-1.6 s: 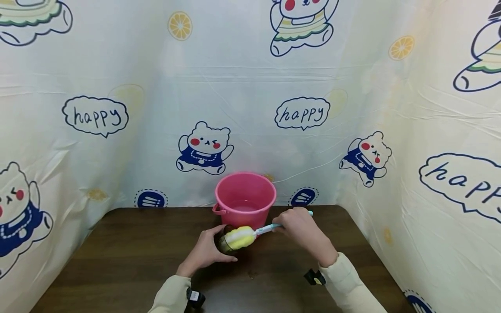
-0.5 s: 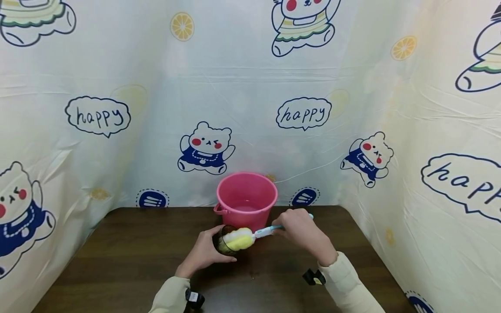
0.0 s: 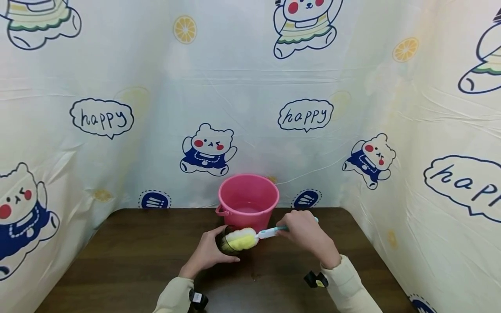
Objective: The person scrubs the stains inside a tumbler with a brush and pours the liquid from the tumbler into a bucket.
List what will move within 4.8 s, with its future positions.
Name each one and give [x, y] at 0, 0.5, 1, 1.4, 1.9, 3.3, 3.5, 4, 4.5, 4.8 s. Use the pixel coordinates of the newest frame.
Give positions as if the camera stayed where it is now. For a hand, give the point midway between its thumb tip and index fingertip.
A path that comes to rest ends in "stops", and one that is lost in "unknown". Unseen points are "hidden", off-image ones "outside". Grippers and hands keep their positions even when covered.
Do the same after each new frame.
yellow sponge bottle brush: [270, 232] [271, 233] [271, 232] [270, 232] [268, 237] [269, 239] [267, 239] [268, 243] [269, 242] [268, 237]

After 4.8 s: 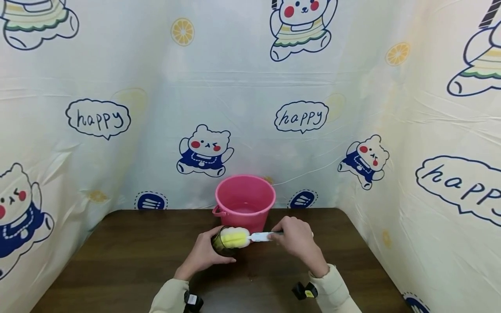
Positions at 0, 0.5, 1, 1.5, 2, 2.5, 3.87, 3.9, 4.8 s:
yellow sponge bottle brush: [265, 237] [267, 238] [268, 246] [268, 244] [270, 241] [271, 239] [277, 242] stops
right hand: [262, 240] [263, 240] [265, 247] [265, 244] [268, 243] [268, 241] [275, 244] stops

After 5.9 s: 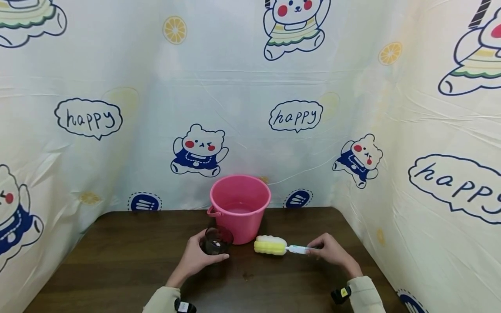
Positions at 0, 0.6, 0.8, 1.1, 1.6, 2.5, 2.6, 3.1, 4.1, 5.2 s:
smoky glass tumbler: [216, 242] [215, 241] [215, 242] [213, 241] [210, 224] [213, 188] [214, 188] [216, 184] [220, 180] [224, 182]
left hand: [216, 242] [215, 242] [215, 243] [214, 243] [211, 226] [212, 189] [213, 188] [211, 186] [216, 180] [219, 178]
right hand: [299, 252] [300, 266] [298, 264] [279, 224] [250, 212] [249, 216] stops

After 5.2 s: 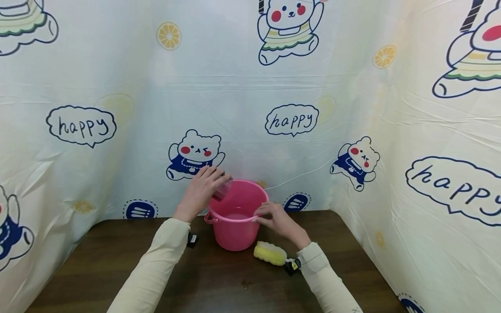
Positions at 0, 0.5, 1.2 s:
smoky glass tumbler: [221, 187] [201, 181] [184, 219]
left hand: [215, 184] [195, 180] [178, 217]

